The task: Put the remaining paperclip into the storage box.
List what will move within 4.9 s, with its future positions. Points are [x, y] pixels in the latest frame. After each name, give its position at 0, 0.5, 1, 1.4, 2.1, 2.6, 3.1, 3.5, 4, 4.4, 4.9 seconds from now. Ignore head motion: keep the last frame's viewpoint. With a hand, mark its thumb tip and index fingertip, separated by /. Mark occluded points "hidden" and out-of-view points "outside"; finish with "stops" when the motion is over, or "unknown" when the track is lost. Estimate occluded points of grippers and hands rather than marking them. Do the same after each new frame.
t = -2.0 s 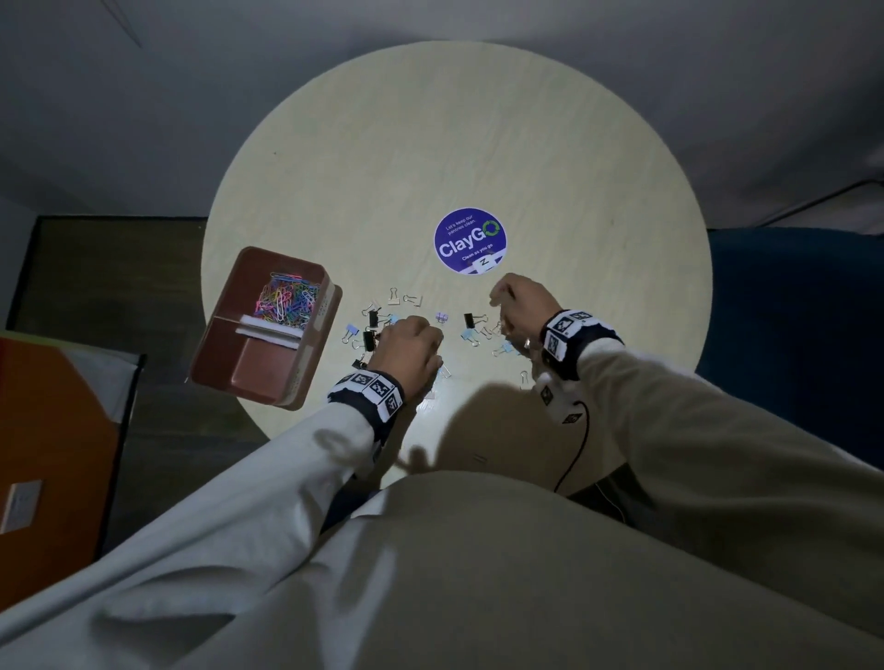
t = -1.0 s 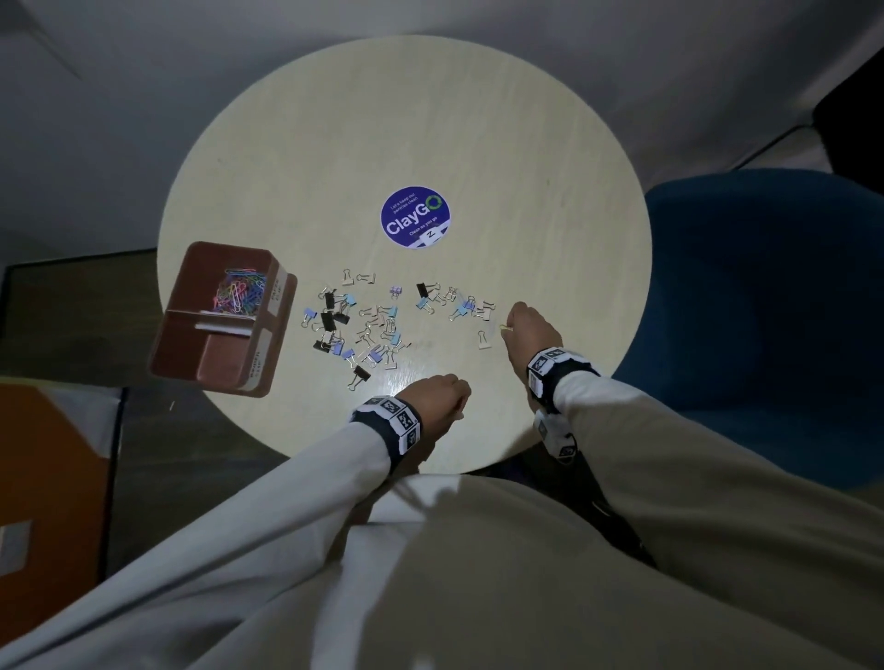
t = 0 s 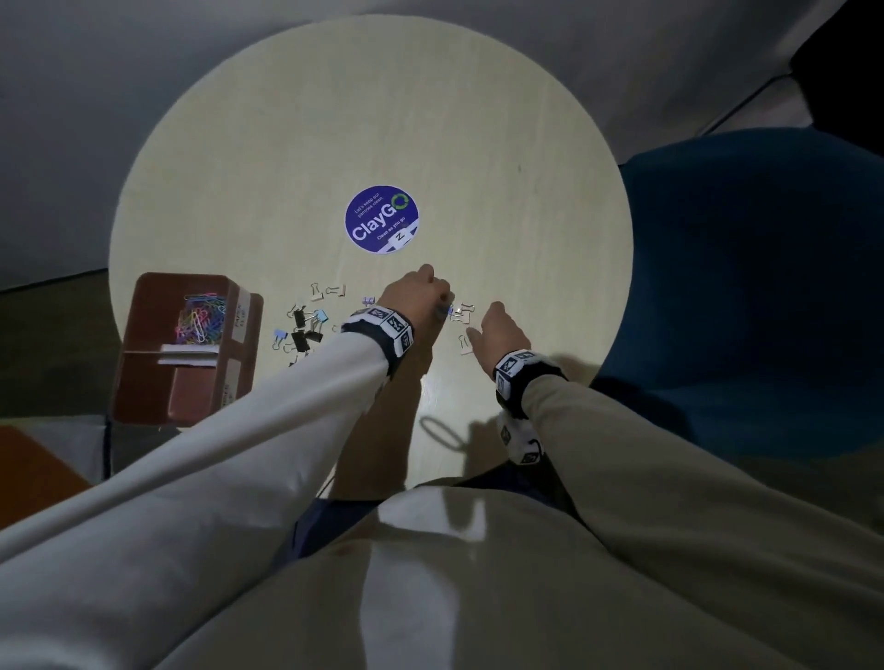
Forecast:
pale paperclip: hidden hidden [415, 284] [269, 283] hidden hidden hidden hidden hidden hidden hidden
handful of binder clips: hidden hidden hidden hidden hidden hidden hidden [318, 337] [313, 341] [298, 334] [183, 331]
handful of binder clips: hidden hidden hidden hidden hidden hidden hidden hidden [367, 330] [366, 318] [212, 321]
left hand: [436, 308]/[438, 296] [431, 302]/[427, 302] [373, 312]/[385, 312] [203, 300]/[221, 295] [152, 317]/[162, 284] [297, 353]/[291, 312] [308, 384]/[307, 316] [315, 371]/[313, 339] [308, 347]/[310, 344] [296, 336]/[295, 337] [189, 336]/[187, 331]
right hand: [470, 329]/[489, 323] [488, 326]/[487, 319] [428, 286]/[410, 286] [284, 286]/[263, 293] [207, 305]/[188, 288] [362, 304]/[366, 271] [373, 364]/[369, 288] [369, 367]/[350, 325] [381, 330]/[366, 314] [381, 323]/[364, 313] [216, 332]/[210, 326]

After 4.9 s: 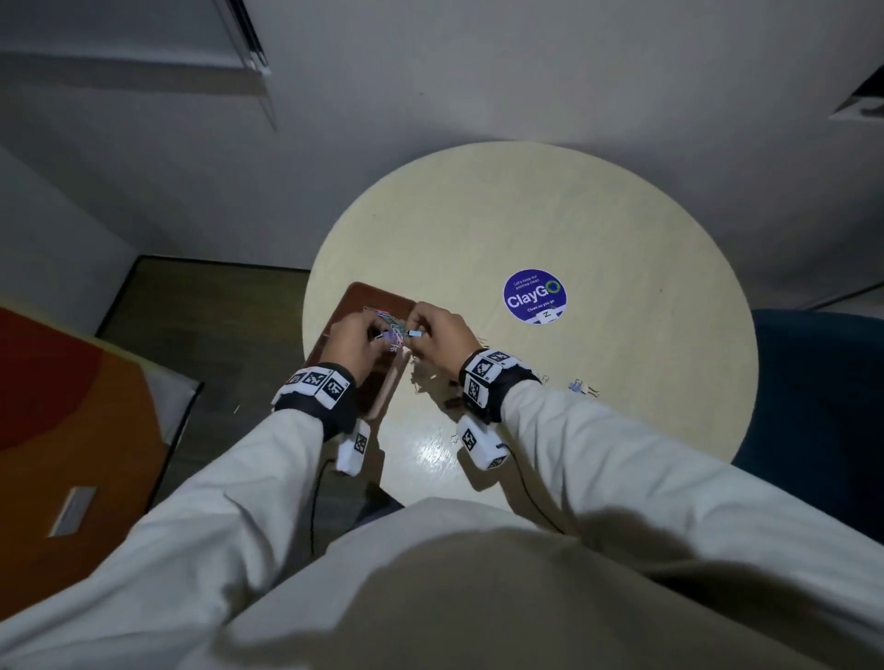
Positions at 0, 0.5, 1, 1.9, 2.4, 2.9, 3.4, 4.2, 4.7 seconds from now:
handful of binder clips: [383, 333] [347, 362] hidden hidden hidden hidden hidden hidden hidden
handful of binder clips: [414, 333] [358, 359] hidden hidden hidden hidden hidden hidden hidden
handful of binder clips: hidden hidden hidden hidden [468, 392] [466, 384] [459, 355] [339, 377] hidden
handful of binder clips: hidden hidden hidden hidden [482, 393] [497, 382] [488, 353] [355, 376] hidden
left hand: [385, 339]/[385, 334] [339, 371]/[348, 362] [389, 352]/[400, 349] [467, 429]/[469, 372] [464, 406]/[467, 387] [458, 387]/[462, 382] [456, 359]/[456, 358] [334, 370]/[333, 364] [369, 345]/[373, 338]
right hand: [413, 342]/[412, 336] [367, 372]/[360, 368] [429, 351]/[418, 351] [487, 426]/[500, 365] [496, 431]/[485, 390] [505, 383]/[503, 377] [489, 357]/[494, 354] [368, 372]/[360, 369] [414, 346]/[402, 344]

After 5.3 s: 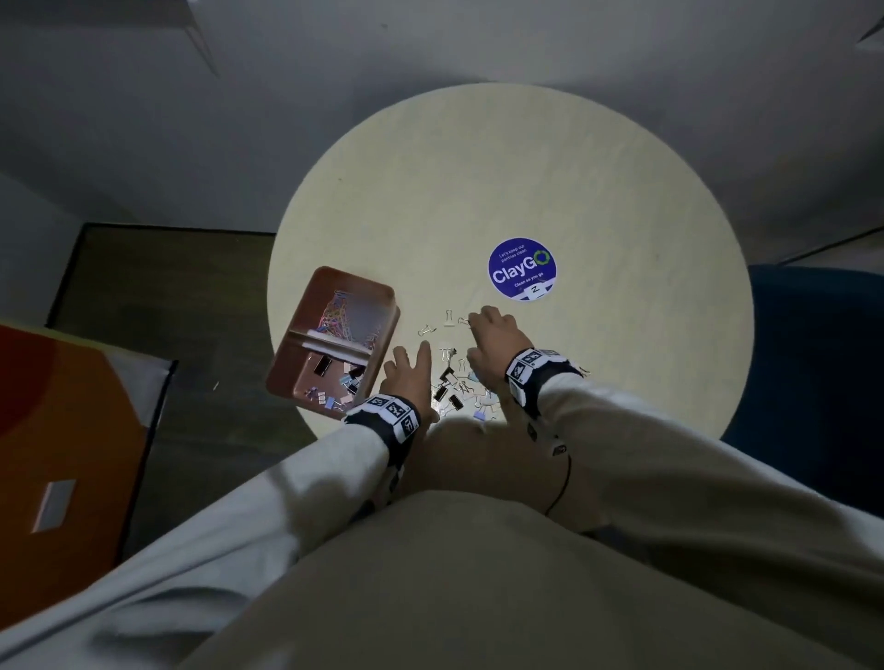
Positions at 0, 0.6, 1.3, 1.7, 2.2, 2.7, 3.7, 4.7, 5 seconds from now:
handful of binder clips: hidden hidden [460, 382] [453, 374] [440, 351] [322, 356] hidden hidden hidden
handful of binder clips: hidden hidden [477, 383] [489, 374] [472, 345] [374, 347] [340, 371] hidden hidden
left hand: [435, 421]/[425, 350] [451, 400]/[449, 339] [449, 389]/[458, 379] [448, 383]/[457, 377] [443, 359]/[450, 354] [322, 365]/[326, 357] [318, 357]/[321, 341] [441, 413]/[454, 355] [468, 422]/[477, 370]
right hand: [475, 352]/[476, 327] [471, 389]/[464, 357] [490, 383]/[484, 373] [505, 382]/[496, 381] [470, 352]/[467, 348] [376, 356]/[372, 352] [354, 370]/[345, 369] [562, 394]/[584, 367] [533, 399]/[548, 356]

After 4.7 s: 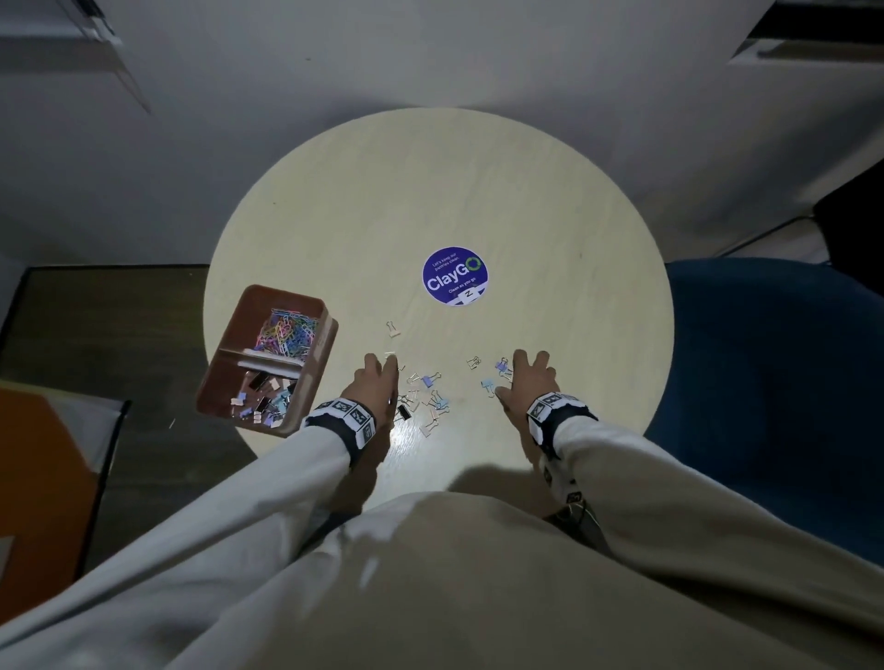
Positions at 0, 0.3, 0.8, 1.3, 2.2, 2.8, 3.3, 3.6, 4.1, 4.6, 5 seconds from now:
handful of binder clips: hidden hidden hidden [427, 384] [417, 376] [300, 355] [245, 392] hidden hidden hidden hidden
handful of binder clips: hidden hidden hidden [442, 376] [454, 374] [342, 349] [271, 367] [247, 383] hidden hidden hidden
left hand: [382, 420]/[392, 362] [409, 426]/[415, 375] [414, 417]/[420, 376] [420, 400]/[426, 379] [402, 375]/[412, 374] [291, 351]/[301, 351] [233, 395]/[242, 387] [220, 383]/[224, 378] [255, 355]/[260, 343] [373, 338]/[375, 328] [398, 346]/[394, 326]
right hand: [500, 391]/[519, 363] [471, 398]/[484, 355] [444, 418]/[435, 372] [449, 398]/[444, 378] [472, 377]/[462, 373] [358, 349]/[353, 352] [278, 365]/[276, 369] [267, 375]/[263, 384] [302, 355]/[296, 350] [431, 375]/[425, 349] [430, 398]/[440, 351]

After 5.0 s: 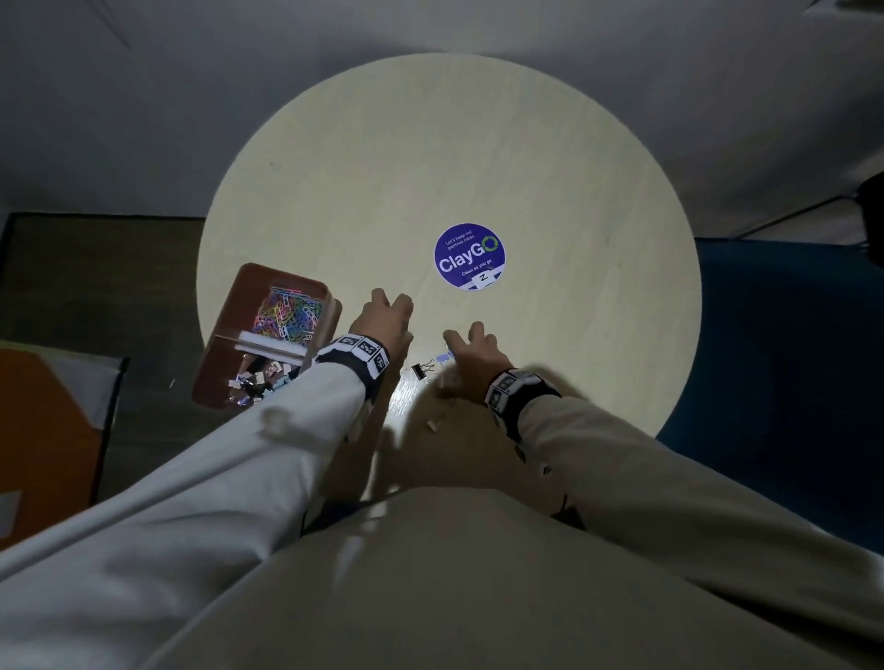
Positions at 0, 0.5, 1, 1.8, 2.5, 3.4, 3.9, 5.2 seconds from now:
handful of binder clips: hidden hidden [418, 370] [426, 375] [418, 372] [263, 384] [259, 379] hidden
handful of binder clips: hidden hidden [455, 379] [446, 379] [464, 361] [306, 345] [270, 364] hidden
left hand: [406, 334]/[403, 312] [405, 332]/[407, 326] [379, 364]/[388, 365] [419, 378]/[413, 367] [416, 388]/[410, 372] [262, 394]/[248, 373] [244, 391]/[251, 366] [385, 388]/[387, 387]
right hand: [439, 392]/[450, 340] [445, 380]/[432, 353] [474, 345]/[466, 345] [447, 388]/[450, 356] [473, 357]/[470, 351] [304, 348]/[307, 350] [268, 359]/[277, 363] [455, 388]/[450, 362]

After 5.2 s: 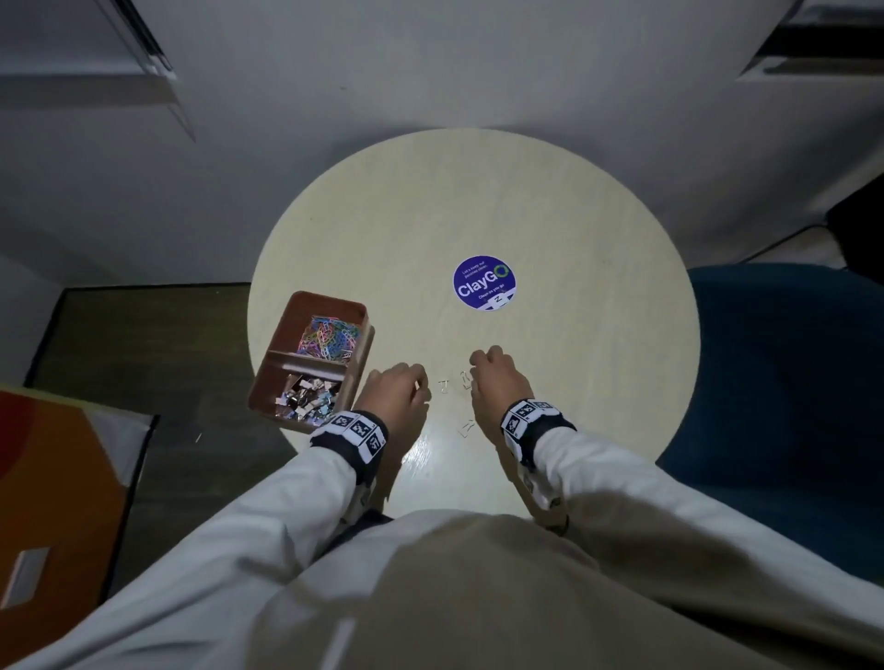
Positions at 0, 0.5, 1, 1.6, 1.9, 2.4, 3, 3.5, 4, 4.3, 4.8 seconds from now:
left hand: [421, 387]/[423, 388] [469, 435]/[468, 420] [456, 412]/[466, 405] [451, 386]/[443, 380] [448, 383]/[445, 381] [475, 372]/[455, 388] [467, 371]/[453, 382] [392, 331]/[381, 345] [315, 383]/[312, 376] [287, 374]/[293, 365] [294, 368]/[293, 368]
right hand: [483, 390]/[477, 367] [541, 413]/[534, 386] [528, 382]/[530, 386] [506, 397]/[508, 382] [509, 390]/[513, 383] [516, 390]/[533, 397] [506, 384]/[520, 397] [415, 349]/[424, 360] [365, 364]/[358, 372] [327, 370]/[315, 378] [329, 374]/[320, 369]

